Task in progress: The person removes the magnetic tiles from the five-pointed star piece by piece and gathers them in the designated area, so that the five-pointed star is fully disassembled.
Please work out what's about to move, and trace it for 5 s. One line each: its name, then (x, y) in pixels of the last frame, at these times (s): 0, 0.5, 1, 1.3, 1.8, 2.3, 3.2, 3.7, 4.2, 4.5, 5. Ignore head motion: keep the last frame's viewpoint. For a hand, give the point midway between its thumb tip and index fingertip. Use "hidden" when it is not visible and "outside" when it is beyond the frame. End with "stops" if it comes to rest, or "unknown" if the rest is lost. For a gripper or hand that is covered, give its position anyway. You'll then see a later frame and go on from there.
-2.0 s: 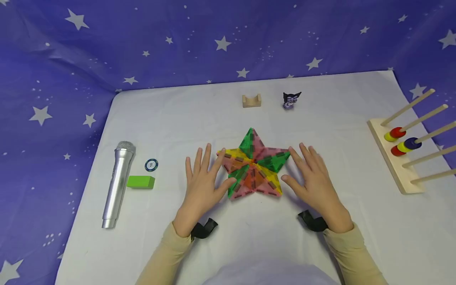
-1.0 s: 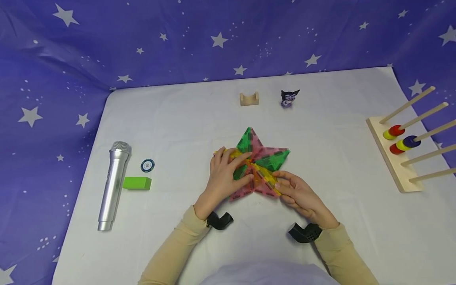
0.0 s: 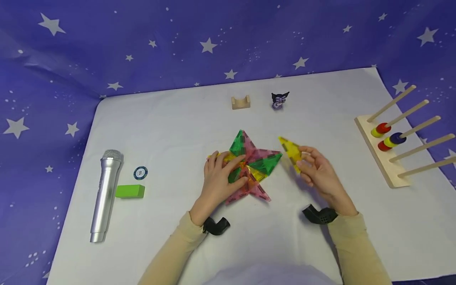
yellow right-triangle magnetic tile: (291, 151) (332, 121) stops
pink triangle magnetic tile: (259, 192) (259, 192) (259, 192) (256, 189) (257, 185) (289, 133) (307, 123) stops
small yellow triangle magnetic tile: (257, 175) (257, 175) (257, 175) (257, 175) (257, 175) (257, 175) (257, 175) (249, 182) (252, 185) (260, 190) (283, 131)
left hand: (245, 168) (244, 168) (244, 168) (243, 171) (241, 171) (243, 171) (243, 178) stops
right hand: (297, 155) (336, 122) (315, 131) (258, 187) (255, 189) (292, 138) (274, 154) (249, 181) (254, 181) (259, 179) (291, 129)

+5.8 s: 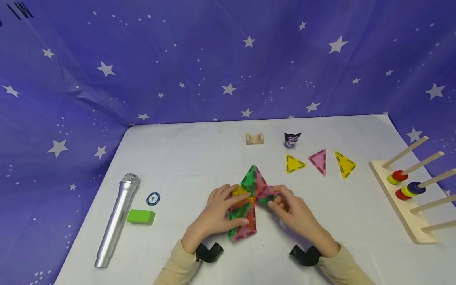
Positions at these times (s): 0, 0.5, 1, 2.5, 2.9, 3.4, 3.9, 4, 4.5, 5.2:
pink triangle magnetic tile: (247, 229) (247, 229) (249, 228) (351, 193) (355, 196) stops
green triangle magnetic tile: (239, 215) (239, 215) (239, 215) (239, 215) (239, 215) (238, 224) (240, 226) (235, 231) (320, 200) (322, 200)
left hand: (249, 210) (246, 210) (245, 210) (245, 207) (244, 206) (237, 203) stops
right hand: (269, 199) (249, 223) (252, 224) (348, 190) (251, 218) (236, 227) (240, 229) (239, 232) (322, 199) (306, 202)

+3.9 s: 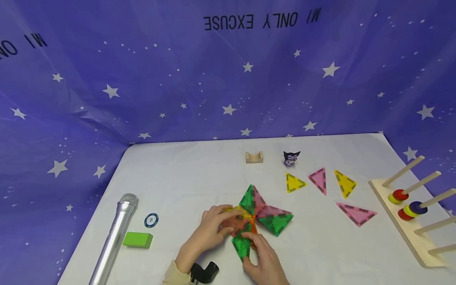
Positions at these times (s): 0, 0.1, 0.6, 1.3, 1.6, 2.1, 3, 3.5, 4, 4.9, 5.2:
green triangle magnetic tile: (242, 246) (237, 251) (322, 217) stops
orange triangle magnetic tile: (251, 228) (251, 228) (251, 228) (251, 228) (251, 228) (242, 241) (296, 213) stops
left hand: (238, 222) (238, 222) (237, 223) (236, 224) (236, 223) (235, 223) (235, 223) (224, 218) (226, 223) (225, 225) (223, 219)
right hand: (241, 250) (239, 252) (323, 216) (308, 220) (256, 242) (246, 244) (298, 215) (286, 213) (248, 220) (246, 224) (246, 223)

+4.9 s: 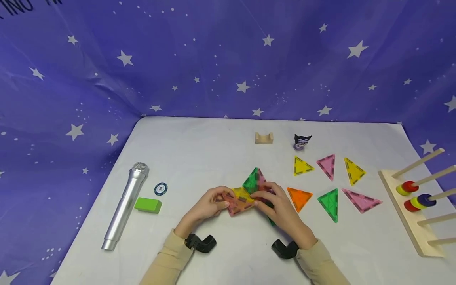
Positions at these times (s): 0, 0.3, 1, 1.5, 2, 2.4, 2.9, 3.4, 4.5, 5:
pink triangle magnetic tile: (236, 205) (235, 204) (236, 157) stops
yellow right-triangle magnetic tile: (242, 193) (242, 193) (242, 193) (242, 193) (237, 189) (237, 189) (236, 190) (237, 190) (237, 191) (233, 184)
left hand: (232, 202) (230, 196) (233, 154) (234, 192) (233, 191) (235, 191) (236, 192) (236, 193) (235, 194) (228, 186)

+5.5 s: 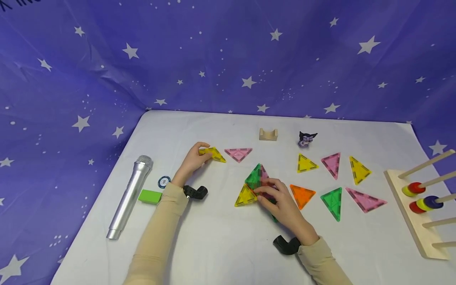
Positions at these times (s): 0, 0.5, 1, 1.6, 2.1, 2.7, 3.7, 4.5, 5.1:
small yellow triangle magnetic tile: (245, 196) (245, 196) (245, 195) (247, 191) (235, 180) (191, 146) (186, 150) stops
green triangle magnetic tile: (253, 177) (253, 177) (253, 177) (253, 177) (253, 177) (253, 177) (252, 180) (246, 189) (244, 191)
orange triangle magnetic tile: hidden hidden hidden hidden (252, 193) (252, 193) (252, 193) (250, 203) (251, 205)
left hand: (209, 150) (228, 172) (243, 198) (242, 190) (230, 179) (188, 144) (249, 179) (247, 193) (245, 196)

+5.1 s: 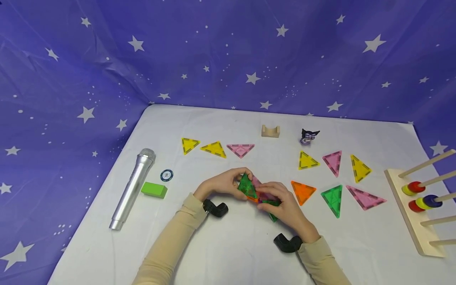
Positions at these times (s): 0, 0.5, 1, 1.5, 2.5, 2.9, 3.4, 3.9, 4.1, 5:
green triangle magnetic tile: (247, 186) (245, 188) (245, 189) (241, 192) (242, 193) (231, 178) (222, 173) (218, 172) stops
left hand: (247, 191) (246, 191) (245, 193) (241, 195) (243, 197) (233, 182) (226, 176) (254, 185) (255, 186) (251, 185)

